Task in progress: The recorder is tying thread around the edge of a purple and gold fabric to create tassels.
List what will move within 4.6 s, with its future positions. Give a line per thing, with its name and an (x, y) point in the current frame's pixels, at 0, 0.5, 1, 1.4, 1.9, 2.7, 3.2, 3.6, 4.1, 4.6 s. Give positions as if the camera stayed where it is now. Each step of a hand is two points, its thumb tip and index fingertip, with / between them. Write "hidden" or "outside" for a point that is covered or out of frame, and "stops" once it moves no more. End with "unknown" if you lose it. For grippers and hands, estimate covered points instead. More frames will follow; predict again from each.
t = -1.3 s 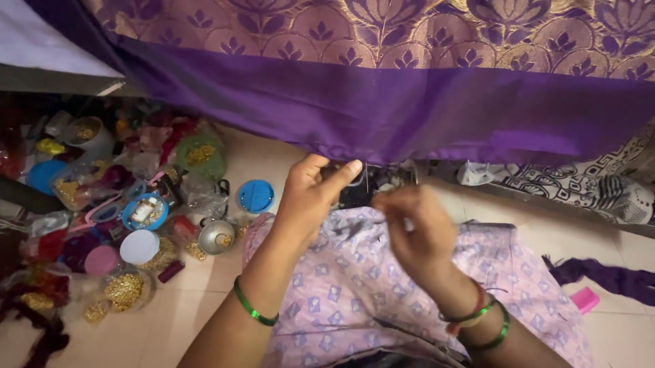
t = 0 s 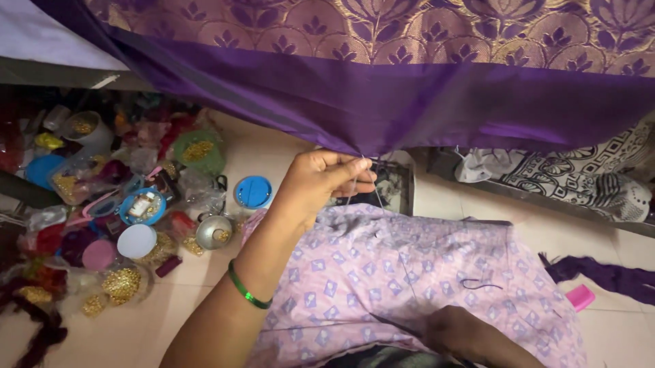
thin light purple thread: (390, 227) (392, 227) (358, 161) (350, 158) (361, 155) (369, 169) (366, 158) (428, 170) (410, 201) (344, 149)
left hand: (360, 163)/(368, 168) (360, 160)/(364, 161) (346, 165)/(354, 168) (348, 165)/(352, 165) (344, 161)/(344, 154) (348, 163)/(352, 161) (346, 159)/(349, 157) (341, 152)/(337, 152) (328, 143)/(323, 146) (337, 159)/(340, 163)
right hand: (432, 342)/(435, 343) (440, 349)/(435, 345) (411, 223)/(403, 214) (369, 162)/(359, 148) (389, 153)/(391, 148) (384, 185)/(386, 174) (637, 173)/(619, 177) unknown

